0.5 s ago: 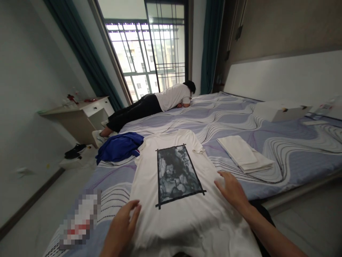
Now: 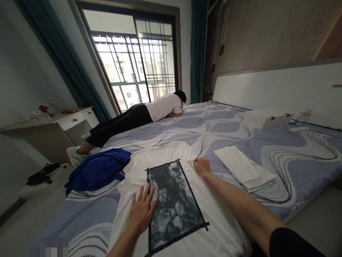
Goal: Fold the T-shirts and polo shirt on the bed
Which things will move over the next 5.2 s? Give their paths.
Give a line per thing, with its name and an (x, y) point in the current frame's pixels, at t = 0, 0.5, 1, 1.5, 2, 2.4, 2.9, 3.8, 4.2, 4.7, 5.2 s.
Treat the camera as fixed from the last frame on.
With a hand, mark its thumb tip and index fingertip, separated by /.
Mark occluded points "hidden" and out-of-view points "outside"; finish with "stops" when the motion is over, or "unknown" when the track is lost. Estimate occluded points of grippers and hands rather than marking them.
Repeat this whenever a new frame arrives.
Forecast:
right hand: (195, 160)/(195, 159) (207, 144)/(209, 144) (193, 167)/(193, 154) (203, 165)/(197, 164) (193, 173)/(192, 164) stops

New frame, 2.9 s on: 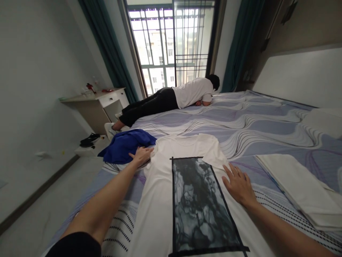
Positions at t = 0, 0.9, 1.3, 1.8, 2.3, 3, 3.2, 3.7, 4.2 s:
white T-shirt with dark print: (199, 200) (196, 198) (197, 201) (195, 202) (195, 200) (195, 203) (197, 205) (196, 208) (198, 203)
right hand: (225, 177)/(224, 166) (224, 177)/(223, 166) (225, 177)/(224, 166) (224, 176)/(224, 166) (225, 176)/(224, 166) (225, 176)/(225, 165) (225, 176)/(225, 166) (235, 173)/(233, 165) (202, 163)/(200, 157)

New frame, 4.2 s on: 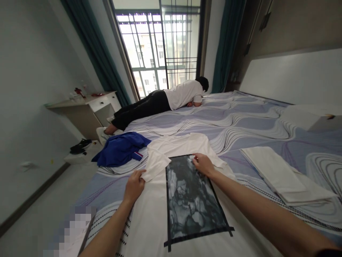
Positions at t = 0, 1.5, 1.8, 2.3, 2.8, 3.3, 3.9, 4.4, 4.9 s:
white T-shirt with dark print: (191, 196) (189, 193) (188, 194) (189, 194) (189, 189) (187, 179) (187, 178) (189, 192) (192, 206)
left hand: (140, 179)/(146, 171) (152, 177)/(151, 170) (161, 163)/(159, 164) (165, 169)/(166, 165) (160, 155)/(158, 149) (159, 145)/(157, 141) (157, 144)/(153, 140) (153, 159)/(149, 152) (144, 233)/(133, 224)
right hand: (193, 159)/(191, 154) (198, 151)/(198, 145) (198, 151)/(198, 145) (198, 151)/(198, 144) (198, 151)/(198, 144) (193, 137)/(196, 131) (194, 134)/(197, 129) (202, 154)/(204, 147) (234, 195)/(243, 189)

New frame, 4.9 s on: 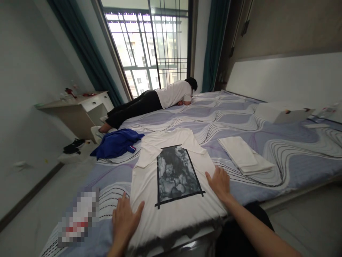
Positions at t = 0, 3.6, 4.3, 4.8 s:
white T-shirt with dark print: (176, 182) hidden hidden (171, 199)

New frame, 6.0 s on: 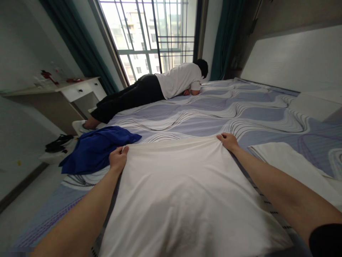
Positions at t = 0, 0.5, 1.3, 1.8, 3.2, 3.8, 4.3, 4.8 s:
white T-shirt with dark print: (182, 196) (180, 197) (184, 202) (186, 253) (182, 218) (177, 207) (180, 211) (183, 226)
left hand: (128, 148)/(127, 150) (112, 194)/(115, 190) outside outside (121, 164)/(119, 166) (133, 164)/(123, 159) (154, 169)/(154, 158) (112, 209)/(109, 194)
right hand: (217, 136)/(219, 139) (243, 168)/(236, 165) (287, 230)/(275, 221) outside (230, 152)/(230, 153) (208, 160)/(210, 150) (196, 160)/(197, 148) (244, 184)/(243, 169)

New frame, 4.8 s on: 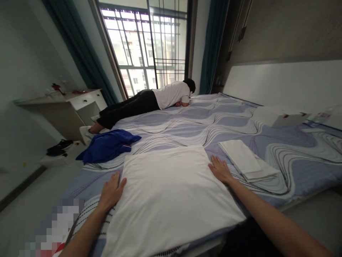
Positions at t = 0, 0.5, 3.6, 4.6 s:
white T-shirt with dark print: (171, 196) (174, 197) (171, 226) (170, 202)
left hand: (124, 180)/(119, 174) (111, 239)/(109, 243) (83, 231)/(83, 225) (118, 182)/(120, 185)
right hand: (210, 165)/(212, 157) (232, 198)/(232, 199) (239, 185)/(233, 186) (210, 163)/(210, 168)

